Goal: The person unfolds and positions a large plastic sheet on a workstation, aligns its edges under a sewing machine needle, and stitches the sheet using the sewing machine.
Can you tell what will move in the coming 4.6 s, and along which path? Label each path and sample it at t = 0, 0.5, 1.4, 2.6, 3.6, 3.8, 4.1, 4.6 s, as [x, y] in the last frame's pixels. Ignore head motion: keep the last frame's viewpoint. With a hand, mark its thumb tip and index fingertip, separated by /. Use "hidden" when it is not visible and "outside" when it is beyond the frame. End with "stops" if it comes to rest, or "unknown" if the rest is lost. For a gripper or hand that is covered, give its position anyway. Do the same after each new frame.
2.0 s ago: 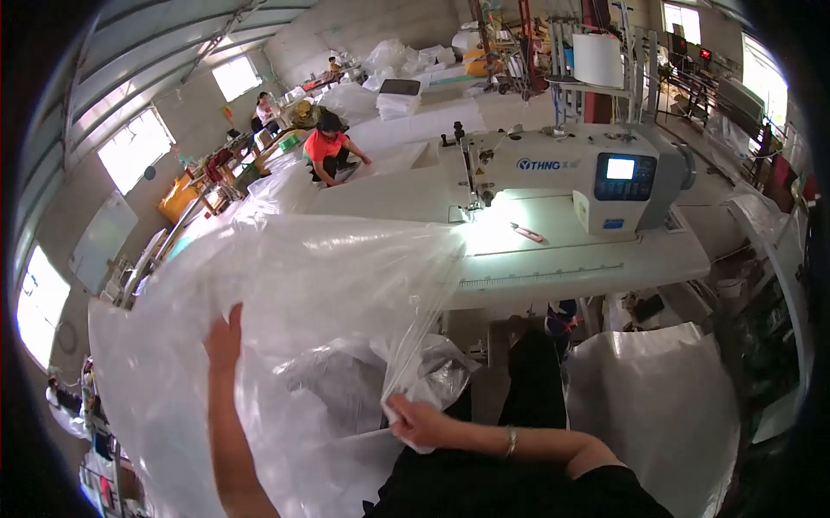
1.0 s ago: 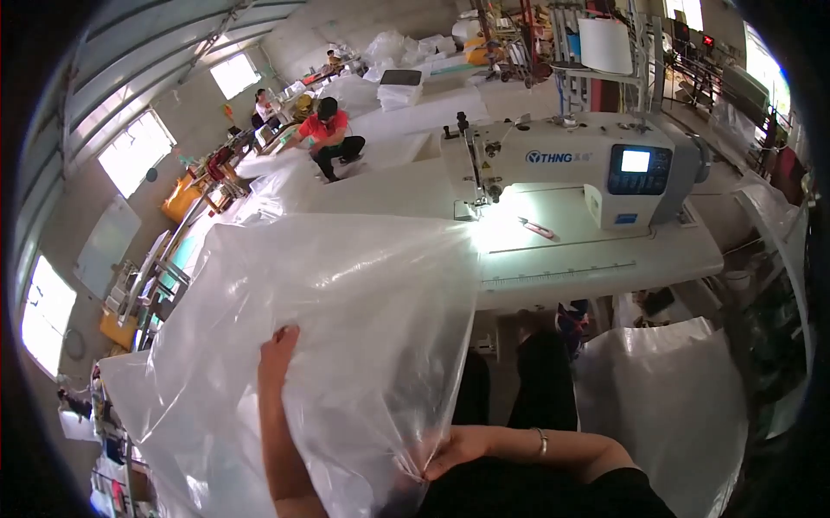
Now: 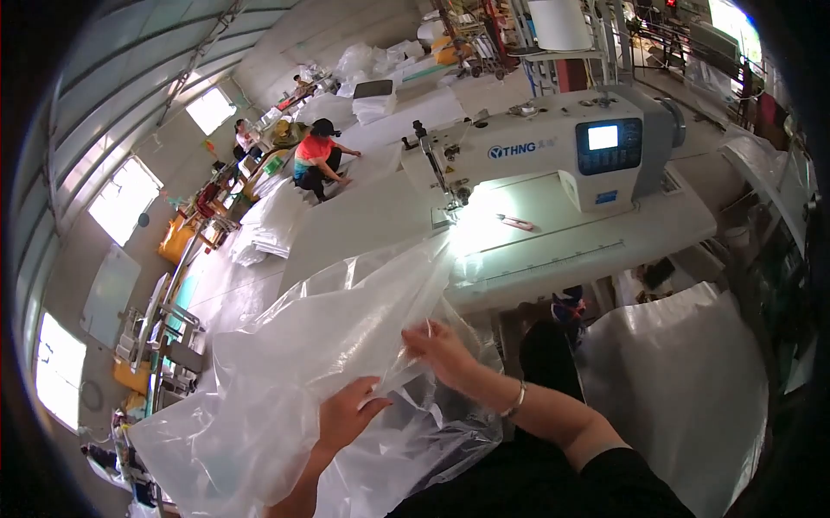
large translucent plastic sheet: [318, 382] [347, 371] [352, 351] [350, 344] [352, 341] [349, 347] [350, 341] [343, 354]
left hand: [386, 403]/[377, 381] [327, 329]/[314, 300] [468, 258]/[464, 244] [460, 239]/[463, 235] [473, 248]/[465, 243] [475, 249]/[467, 242] [475, 251]/[469, 243] [460, 249]/[454, 229]
right hand: [408, 332]/[406, 333] [477, 403]/[477, 412] [499, 316]/[494, 315] [470, 245]/[473, 247] [688, 134]/[686, 140] [695, 166]/[699, 159] [504, 229]/[505, 227] [469, 241]/[472, 242]

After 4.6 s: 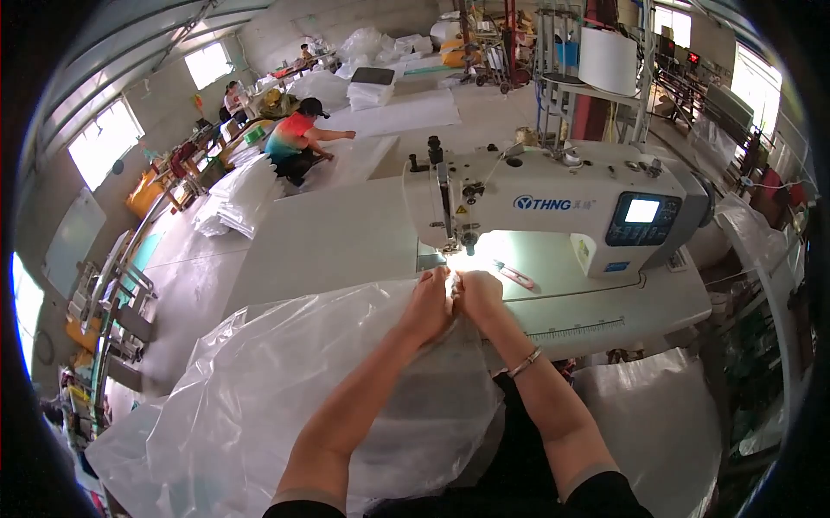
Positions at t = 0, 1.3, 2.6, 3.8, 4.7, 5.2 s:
large translucent plastic sheet: [298, 395] [298, 399] [296, 422] [263, 457] [210, 507] [254, 459]
left hand: [449, 296]/[445, 272] [446, 294]/[448, 283] [424, 495]/[424, 462] [249, 488]/[222, 476] [142, 443]/[140, 432] [259, 467]/[252, 453]
right hand: [460, 286]/[461, 288] [462, 304]/[460, 290] [489, 357]/[492, 336] [389, 459]/[382, 454] outside outside

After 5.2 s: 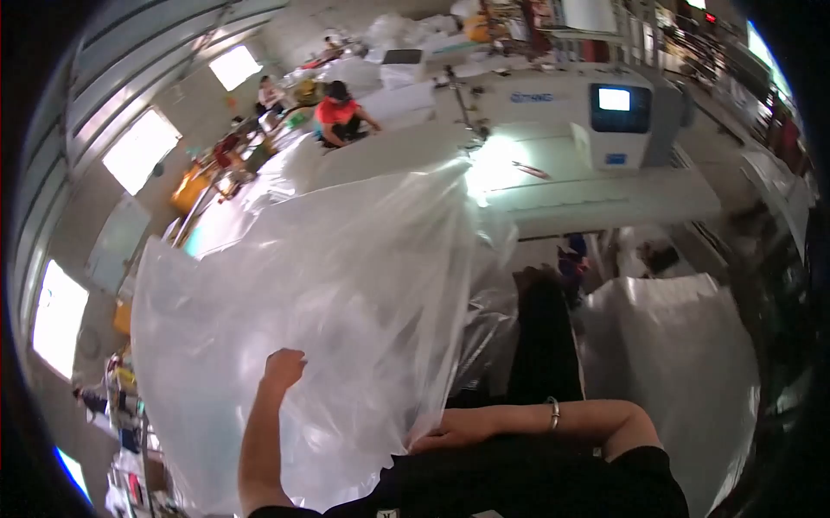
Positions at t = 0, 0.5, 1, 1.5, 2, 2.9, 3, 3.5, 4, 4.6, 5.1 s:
large translucent plastic sheet: [305, 330] [330, 313] [332, 308] [323, 310] [311, 298] [321, 260] [322, 256] [322, 241] [323, 249] [321, 236] [320, 261]
left hand: [307, 363]/[302, 351] [442, 354]/[445, 337] [479, 354]/[485, 348] [474, 355]/[474, 358] [482, 365]/[476, 361] [460, 325]/[456, 323] [459, 310]/[456, 308] [468, 258]/[466, 256] [477, 242]/[482, 235] [472, 198]/[480, 190] [425, 342]/[415, 311]
right hand: [416, 448]/[408, 450] [496, 304]/[494, 301] [496, 353]/[511, 356] [470, 396]/[478, 387] [444, 304]/[439, 303] [477, 195]/[480, 195] [478, 200]/[482, 199] [477, 194]/[479, 196] [487, 222]/[491, 220] [475, 208]/[482, 205] [486, 265]/[498, 268]

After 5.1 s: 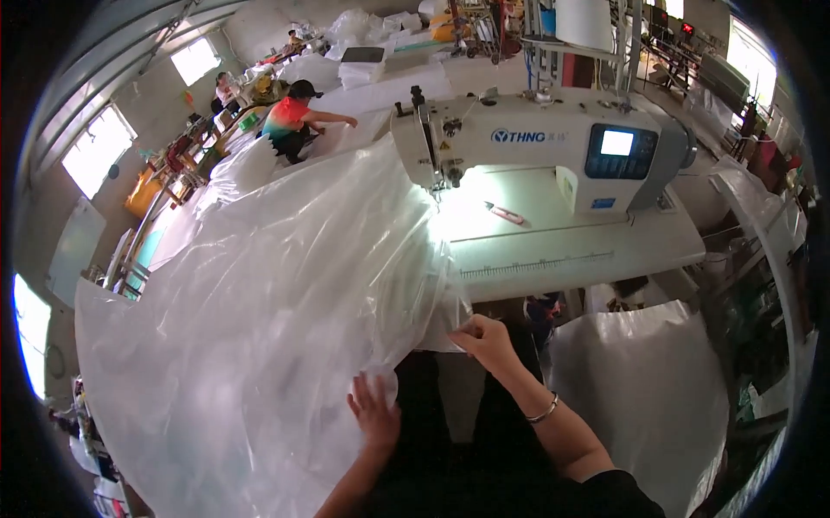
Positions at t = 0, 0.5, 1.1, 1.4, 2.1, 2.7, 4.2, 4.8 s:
large translucent plastic sheet: [266, 330] [258, 347] [268, 345] [268, 340] [286, 336] [294, 331] [281, 333] [271, 314]
left hand: [387, 405]/[375, 377] [324, 465]/[313, 432] [311, 462]/[319, 442] [299, 446]/[310, 429] [347, 444]/[353, 436] [476, 363]/[454, 333] [456, 333]/[458, 334] [468, 344]/[461, 344]
right hand: [453, 336]/[466, 336] [446, 349]/[454, 323] [403, 342]/[388, 340] [440, 326]/[428, 326] [458, 408]/[460, 405] [508, 324]/[504, 326] [487, 330]/[483, 315] [470, 288]/[473, 288]

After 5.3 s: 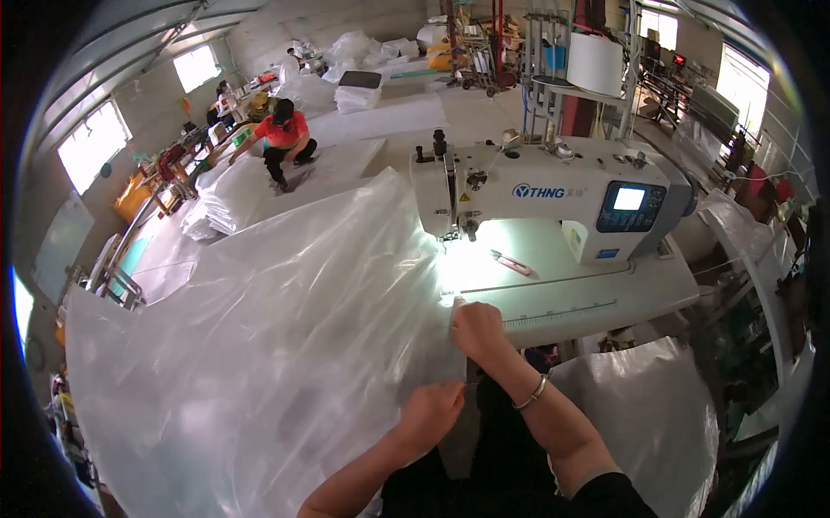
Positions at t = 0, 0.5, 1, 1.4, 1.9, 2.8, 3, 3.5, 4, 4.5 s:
large translucent plastic sheet: [272, 350] [270, 336] [269, 334] [264, 325] [273, 314] [259, 365] [248, 371] [256, 348] [247, 336] [235, 366]
left hand: [461, 395]/[457, 392] [456, 343]/[457, 334] [449, 321]/[458, 305] [439, 284]/[443, 270] [433, 254]/[434, 251] [295, 497]/[287, 487] [218, 451]/[204, 454] [183, 385]/[178, 367] [188, 427]/[160, 417] [229, 435]/[225, 429]
right hand: [459, 319]/[464, 313] [449, 276]/[452, 279] [457, 336]/[464, 332] [452, 308]/[456, 307] [449, 280]/[456, 284] [447, 303]/[454, 301] [392, 374]/[407, 380] [433, 406]/[447, 406] [367, 315]/[359, 314] [391, 320]/[383, 323]

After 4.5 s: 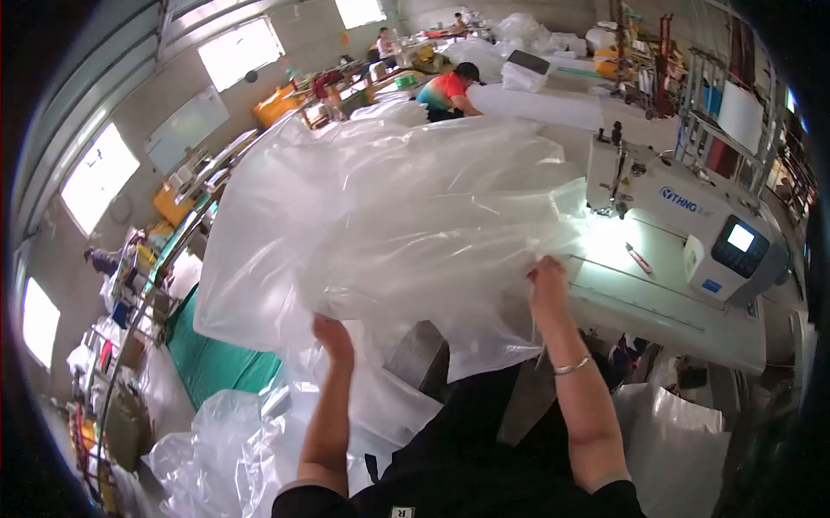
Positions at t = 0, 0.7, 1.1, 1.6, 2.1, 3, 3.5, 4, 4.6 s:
large translucent plastic sheet: [383, 246] [357, 289] [395, 280] [469, 251] [472, 248] [473, 269] [467, 283] [429, 274] [459, 279]
left hand: [333, 309]/[331, 303] [179, 315]/[176, 311] [163, 330]/[161, 327] [478, 163]/[491, 150] [459, 217]/[465, 211] [482, 404]/[495, 389] [508, 420]/[509, 409] [439, 312]/[438, 287] [465, 401]/[481, 385]
right hand: [538, 257]/[531, 256] [555, 215]/[552, 219] [575, 348]/[565, 362] [597, 256]/[608, 257] [599, 243]/[599, 248] [599, 333]/[601, 326] [465, 345]/[467, 303] [508, 330]/[513, 329] [548, 386]/[555, 374]

